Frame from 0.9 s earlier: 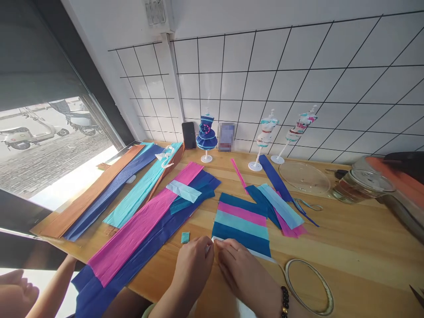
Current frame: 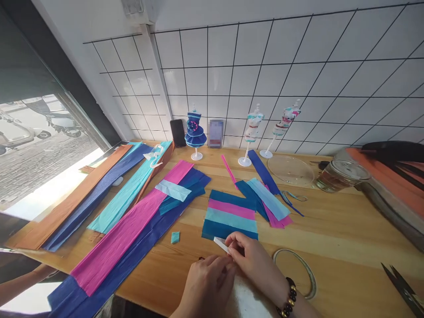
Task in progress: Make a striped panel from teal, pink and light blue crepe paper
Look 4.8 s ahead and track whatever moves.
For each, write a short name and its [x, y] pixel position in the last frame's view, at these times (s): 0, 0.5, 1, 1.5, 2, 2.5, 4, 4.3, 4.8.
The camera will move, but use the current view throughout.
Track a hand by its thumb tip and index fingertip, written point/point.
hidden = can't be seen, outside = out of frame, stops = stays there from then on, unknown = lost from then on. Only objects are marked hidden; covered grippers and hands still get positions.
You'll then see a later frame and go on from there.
white tape backing strip: [223, 246] [247, 254] [273, 267] [290, 272] [310, 278] [318, 281] outside outside hidden
left hand: [229, 269]/[232, 274] [217, 254]/[223, 249] [221, 257]/[228, 250] [222, 259]/[230, 251] [227, 255]/[234, 249] [231, 253]/[234, 250] [238, 255]/[240, 253] [240, 256]/[240, 256] [246, 260]/[250, 256]
right hand: [230, 248]/[227, 249] [258, 258]/[255, 263] [283, 268]/[280, 272] [301, 273]/[296, 274] [321, 274]/[313, 272] [328, 272]/[317, 264] [283, 258]/[283, 270] [283, 259]/[287, 273] [283, 258]/[286, 267]

